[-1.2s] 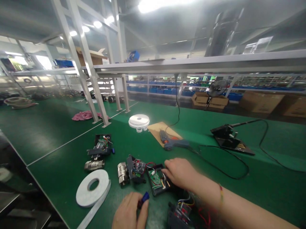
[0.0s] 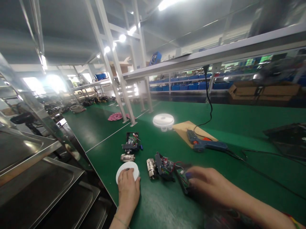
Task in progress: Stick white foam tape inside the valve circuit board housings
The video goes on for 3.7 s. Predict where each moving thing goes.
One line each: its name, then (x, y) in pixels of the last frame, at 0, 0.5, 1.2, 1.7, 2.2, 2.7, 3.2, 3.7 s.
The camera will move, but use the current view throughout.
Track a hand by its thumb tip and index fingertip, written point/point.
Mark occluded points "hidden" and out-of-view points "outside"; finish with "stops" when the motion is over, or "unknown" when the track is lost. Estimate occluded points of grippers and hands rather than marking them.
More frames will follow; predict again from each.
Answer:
white foam tape roll: (128, 172) (165, 168) (174, 164) (176, 164) (138, 168) (133, 175) stops
small blue battery: (188, 175) (193, 171) (192, 171) (193, 170) (197, 166) (194, 165) (196, 163) (194, 186)
left hand: (135, 175)/(134, 169) (168, 176)/(165, 166) (180, 174)/(181, 165) (184, 175)/(185, 162) (148, 175)/(141, 165) (190, 193)/(186, 174) (193, 190)/(193, 183) (184, 196)/(188, 193)
right hand: (190, 179)/(186, 181) (194, 176)/(189, 176) (194, 176)/(188, 175) (194, 175)/(189, 175) (195, 168)/(196, 173) (192, 166)/(188, 162) (197, 165)/(195, 165) (197, 187)/(191, 186)

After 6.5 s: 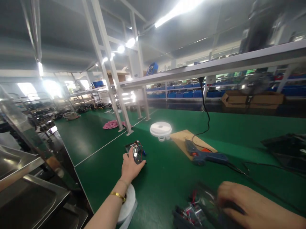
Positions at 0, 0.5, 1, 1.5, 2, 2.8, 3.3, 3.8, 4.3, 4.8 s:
white foam tape roll: (127, 202) (127, 202) (127, 202) (127, 202) (121, 193) (153, 166) (154, 163) (153, 163) (154, 164) (119, 176)
valve with black circuit board housing: (198, 209) (192, 213) stops
valve with black circuit board housing: (136, 153) (166, 175) (160, 168) (154, 169) (170, 166) stops
small blue battery: (138, 160) (138, 160) (138, 160) (152, 168) (167, 177) (170, 167) (166, 168) (165, 169) (165, 168) (168, 167)
left hand: (143, 161)/(132, 148) (162, 185)/(154, 156) (153, 176)/(150, 152) (138, 194)/(139, 190) (133, 199)/(127, 190) (162, 171)/(158, 163) (158, 170)/(158, 160) (158, 170)/(159, 160) (159, 172)/(160, 159) (129, 181)/(124, 169)
right hand: (220, 202)/(219, 205) (180, 165)/(175, 161) (182, 178)/(180, 169) (179, 189)/(174, 188) (167, 178)/(165, 181) (170, 169)/(167, 169) (171, 171)/(164, 165) (169, 172)/(166, 170) (168, 171)/(166, 170) (171, 170)/(169, 169)

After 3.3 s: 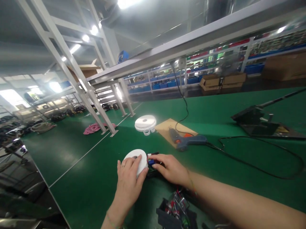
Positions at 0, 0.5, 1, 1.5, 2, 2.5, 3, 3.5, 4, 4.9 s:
white foam tape roll: (135, 162) (135, 162) (135, 163) (97, 187) (98, 199) stops
valve with black circuit board housing: (152, 159) (152, 159) (152, 159) (152, 159) (135, 167) (135, 167) (134, 166) (135, 166) (136, 166) (142, 168)
small blue battery: (152, 162) (150, 164) (150, 162) (153, 161) (153, 167) (152, 165) (151, 168) (151, 173) hidden hidden
left hand: (142, 168)/(141, 157) (141, 168)/(142, 157) (142, 170)/(142, 156) (110, 189)/(102, 178) (150, 184)/(149, 166) (150, 176)/(145, 159) (148, 175)/(142, 160) (147, 176)/(148, 166) (149, 177)/(154, 172) (135, 165)/(134, 157)
right hand: (153, 166)/(147, 162) (152, 167)/(149, 166) (151, 166)/(150, 166) (155, 165)/(153, 164) (156, 168)/(153, 168) (156, 166)/(151, 166) (156, 169)/(154, 170) (157, 174)/(154, 175) (159, 171)/(159, 173) (162, 169)/(157, 158)

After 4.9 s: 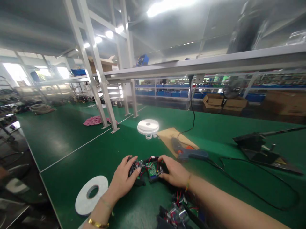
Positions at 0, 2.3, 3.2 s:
valve with black circuit board housing: (145, 170) (191, 198) (191, 198)
valve with black circuit board housing: hidden (141, 203) (142, 184)
left hand: (137, 166)/(136, 157) (152, 182)/(155, 175) (139, 187)/(140, 176)
right hand: (162, 175)/(158, 163) (248, 226)/(230, 209) (146, 190)/(134, 183)

